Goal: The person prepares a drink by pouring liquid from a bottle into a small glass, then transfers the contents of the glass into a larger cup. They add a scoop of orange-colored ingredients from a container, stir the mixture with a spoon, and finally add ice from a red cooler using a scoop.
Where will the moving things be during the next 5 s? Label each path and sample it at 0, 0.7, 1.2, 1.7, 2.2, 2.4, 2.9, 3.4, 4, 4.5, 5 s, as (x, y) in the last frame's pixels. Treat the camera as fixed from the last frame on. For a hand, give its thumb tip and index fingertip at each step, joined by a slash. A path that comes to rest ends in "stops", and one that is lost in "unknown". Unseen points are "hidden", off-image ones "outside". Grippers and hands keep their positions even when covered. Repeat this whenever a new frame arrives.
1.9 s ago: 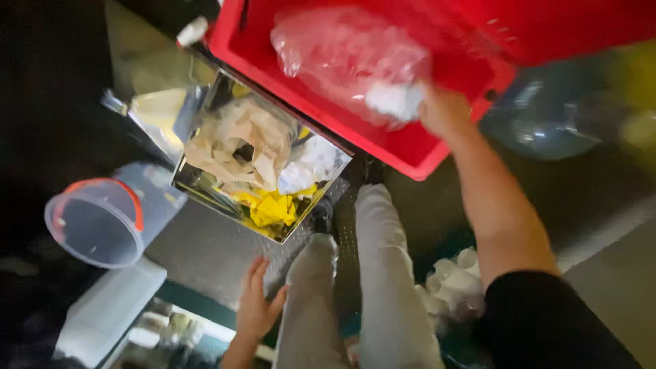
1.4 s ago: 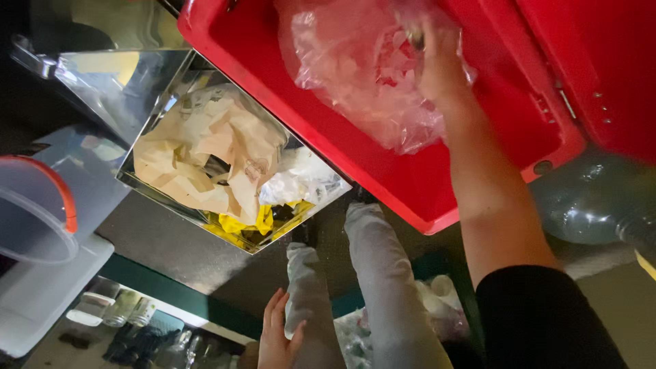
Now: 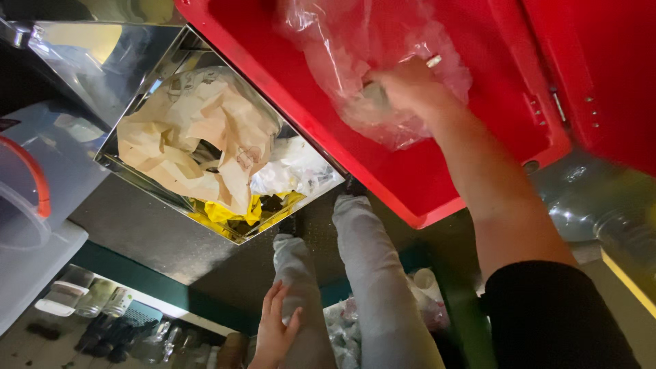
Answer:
metal ice scoop: (379, 92) (445, 84) outside outside outside outside outside outside outside outside outside
left hand: (299, 311)/(287, 286) (276, 324)/(267, 298) outside outside outside outside outside outside outside outside outside
right hand: (391, 92)/(378, 90) (461, 104)/(464, 74) outside outside outside outside outside outside outside outside outside

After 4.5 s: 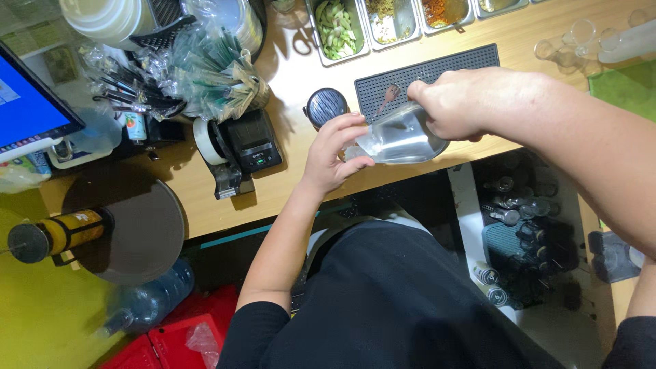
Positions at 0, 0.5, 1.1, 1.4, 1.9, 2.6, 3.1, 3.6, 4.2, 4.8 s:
metal ice scoop: (406, 136) (410, 135) (393, 137) (433, 131) (285, 284) outside (224, 352) (228, 347) (213, 356) outside
left hand: (373, 162)/(364, 131) (369, 150)/(358, 130) (352, 146)/(350, 120) (316, 174)/(314, 145) (259, 312)/(251, 305) outside (291, 340)/(295, 334) (291, 334)/(296, 328) (293, 335)/(298, 329) outside
right hand: (434, 120)/(428, 101) (447, 120)/(431, 100) (425, 120)/(411, 103) (474, 109)/(442, 97) (319, 271)/(291, 255) (196, 364)/(186, 357) (224, 342)/(225, 338) (228, 337)/(232, 335) (210, 341)/(212, 341) outside

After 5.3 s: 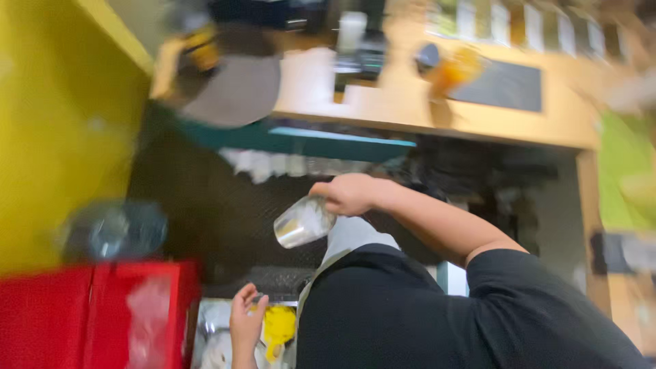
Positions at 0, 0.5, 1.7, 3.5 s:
metal ice scoop: (304, 221) (496, 69) (521, 52) (106, 364)
left hand: (267, 296)/(255, 287) (463, 105)/(448, 45) (478, 68)/(460, 21) (232, 336)/(245, 337)
right hand: (331, 207)/(314, 196) (521, 70)/(508, 61) (544, 52)/(527, 44) (30, 314)/(12, 316)

